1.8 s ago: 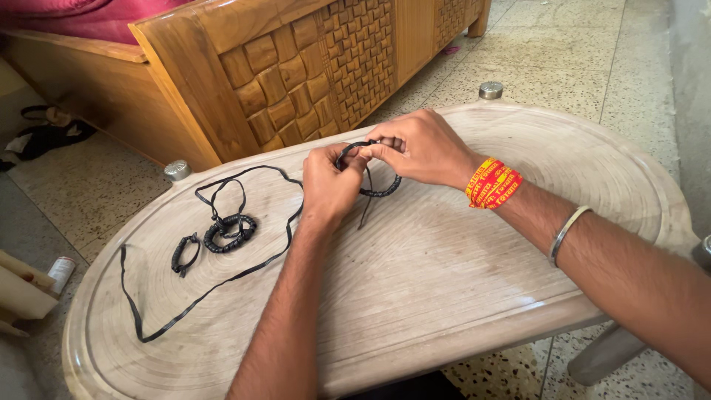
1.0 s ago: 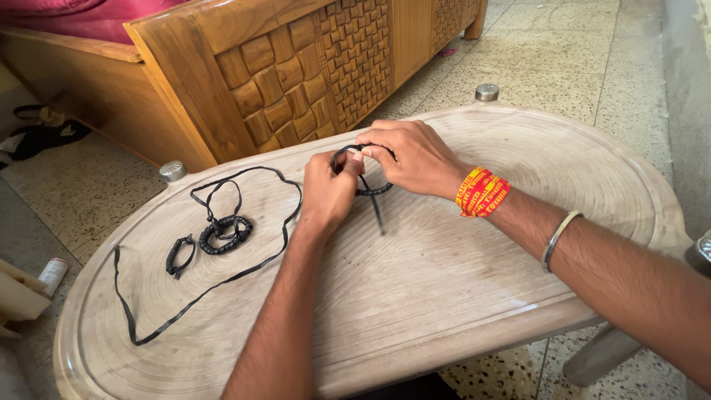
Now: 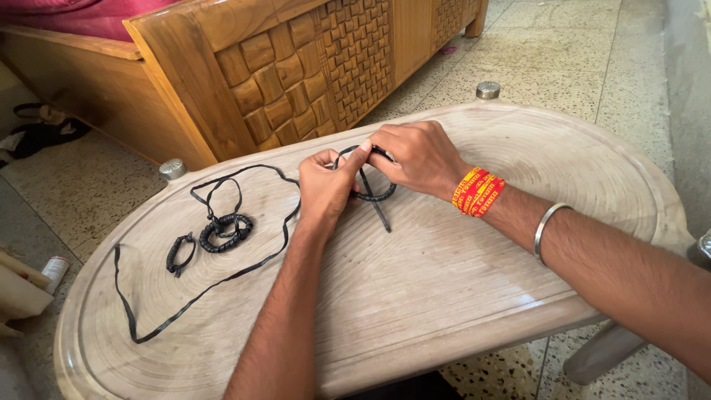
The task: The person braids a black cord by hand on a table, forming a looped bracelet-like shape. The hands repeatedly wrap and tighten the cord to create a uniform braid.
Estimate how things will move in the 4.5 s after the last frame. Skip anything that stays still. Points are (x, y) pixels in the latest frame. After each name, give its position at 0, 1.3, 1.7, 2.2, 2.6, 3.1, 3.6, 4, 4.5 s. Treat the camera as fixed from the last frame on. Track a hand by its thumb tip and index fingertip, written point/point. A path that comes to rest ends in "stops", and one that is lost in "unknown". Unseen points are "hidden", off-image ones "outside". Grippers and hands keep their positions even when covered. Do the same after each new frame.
left hand: (365, 146)/(349, 174) (357, 141)/(362, 166) (339, 137)/(348, 156) (349, 136)/(338, 152) (352, 135)/(340, 145) (353, 138)/(338, 151) (374, 142)/(356, 150) (373, 144)/(359, 151) (344, 131)/(334, 138)
right hand: (368, 155)/(376, 147) (373, 159)/(382, 159) (366, 143)/(361, 160) (371, 133)/(356, 157) (367, 133)/(366, 153) (366, 138)/(365, 156) (371, 137)/(370, 145) (370, 151)/(361, 158) (356, 163)/(352, 158)

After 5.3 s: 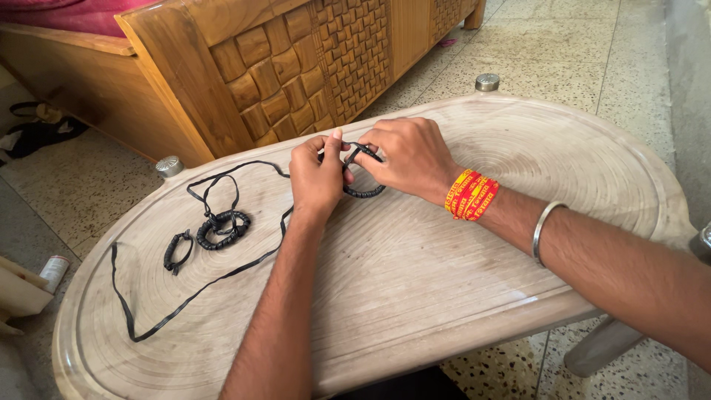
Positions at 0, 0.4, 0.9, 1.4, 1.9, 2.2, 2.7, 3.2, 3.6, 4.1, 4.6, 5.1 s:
left hand: (339, 130)/(348, 153) (339, 126)/(350, 157) (342, 125)/(331, 151) (346, 124)/(329, 141) (345, 127)/(337, 141) (354, 130)/(348, 140) (357, 134)/(349, 144) (349, 134)/(342, 143) (344, 130)/(339, 140) (335, 128)/(326, 142) (336, 134)/(330, 143) (341, 129)/(339, 148)
right hand: (357, 159)/(368, 148) (364, 148)/(368, 148) (366, 131)/(358, 152) (361, 134)/(359, 153) (367, 123)/(363, 150) (369, 125)/(371, 154) (363, 132)/(360, 136) (356, 153)/(350, 139) (355, 149)/(346, 125) (357, 159)/(348, 125) (361, 170)/(345, 132) (357, 157)/(360, 140)

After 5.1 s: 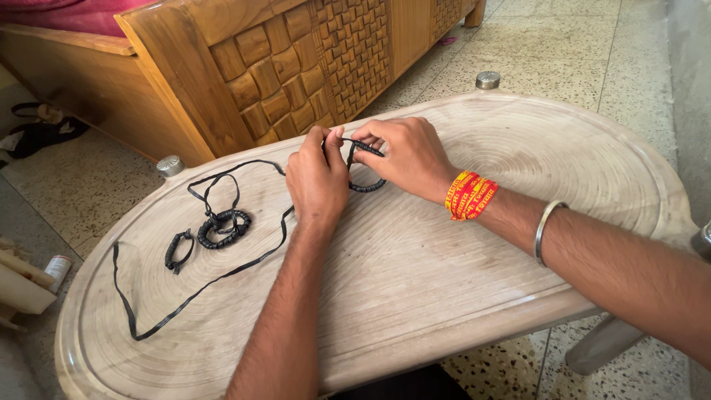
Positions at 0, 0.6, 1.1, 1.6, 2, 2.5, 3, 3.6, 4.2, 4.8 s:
left hand: (339, 127)/(337, 146) (342, 125)/(344, 147) (347, 127)/(341, 140) (351, 129)/(341, 139) (346, 124)/(338, 136) (355, 130)/(349, 143) (352, 129)/(346, 141) (340, 119)/(344, 142) (333, 117)/(342, 139) (331, 120)/(337, 146)
right hand: (355, 156)/(358, 139) (361, 146)/(363, 141) (363, 132)/(359, 152) (363, 133)/(358, 153) (362, 120)/(361, 136) (367, 125)/(369, 124) (366, 138)/(355, 128) (350, 150)/(343, 133) (355, 146)/(349, 128) (355, 147)/(345, 133)

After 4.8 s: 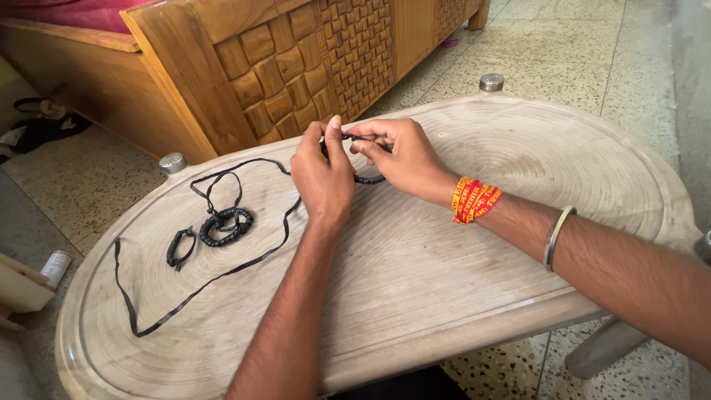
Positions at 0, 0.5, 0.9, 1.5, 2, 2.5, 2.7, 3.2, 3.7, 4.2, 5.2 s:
black braided cord loop: (360, 159) (364, 166) (363, 171) (361, 165) (369, 170) (375, 149) (366, 154) (352, 161) (362, 159) (368, 171) (367, 166)
left hand: (333, 118)/(339, 144) (347, 127)/(343, 149) (351, 132)/(350, 148) (348, 121)/(350, 158) (363, 131)/(347, 152) (337, 124)/(366, 136) (335, 115)/(357, 125) (316, 123)/(334, 138) (350, 129)/(353, 126) (354, 133)/(354, 139) (346, 134)/(346, 151)
right hand: (357, 145)/(347, 131) (365, 151)/(360, 150) (361, 166)/(359, 156) (363, 146)/(361, 146) (366, 137)/(374, 158) (382, 112)/(377, 141) (378, 105)/(374, 130) (362, 120)/(350, 151) (366, 118)/(361, 139) (362, 121)/(367, 151) (370, 145)/(366, 137)

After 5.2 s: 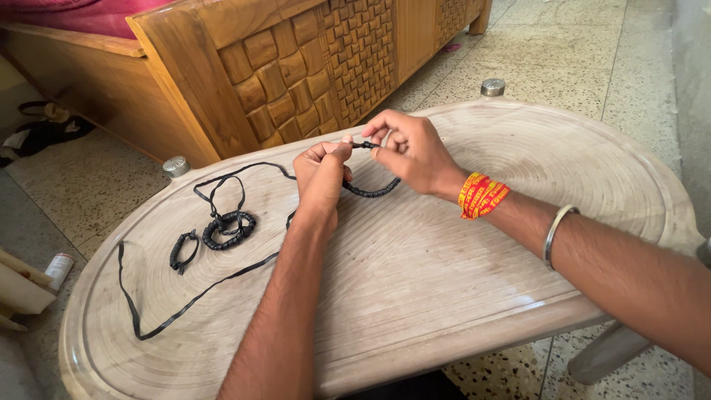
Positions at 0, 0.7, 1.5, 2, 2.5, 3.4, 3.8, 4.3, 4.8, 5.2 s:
left hand: (349, 137)/(349, 154) (347, 134)/(362, 155) (346, 143)/(346, 162) (345, 139)/(344, 162) (335, 131)/(338, 156) (325, 124)/(334, 154) (325, 126)/(336, 156) (336, 131)/(340, 159) (343, 130)/(346, 155) (343, 132)/(344, 154)
right hand: (373, 149)/(369, 141) (373, 132)/(383, 129) (374, 136)/(371, 144) (368, 140)/(366, 143) (362, 164)/(352, 145) (361, 147)/(349, 150) (360, 164)/(344, 129) (361, 141)/(363, 144) (366, 138)/(373, 125) (357, 156)/(352, 151)

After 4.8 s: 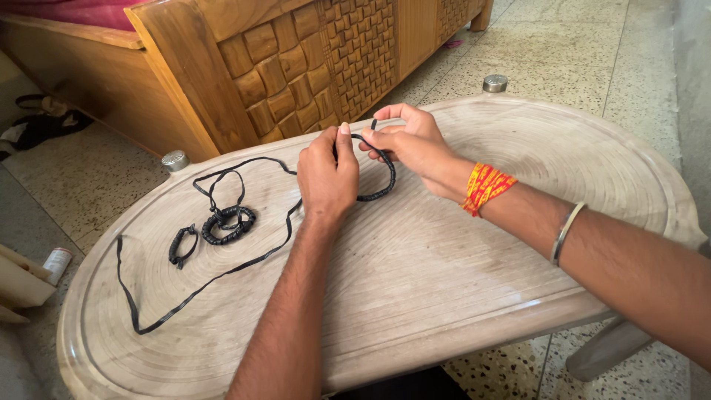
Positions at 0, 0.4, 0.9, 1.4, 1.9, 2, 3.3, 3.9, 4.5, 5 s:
right hand: (367, 132)/(374, 119) (357, 151)/(351, 145) (362, 144)/(361, 161) (356, 172)/(364, 172) (364, 154)/(372, 144) (362, 147)/(371, 146) (368, 130)/(352, 143) (370, 134)/(358, 129) (360, 145)/(359, 142) (360, 142)/(364, 138)

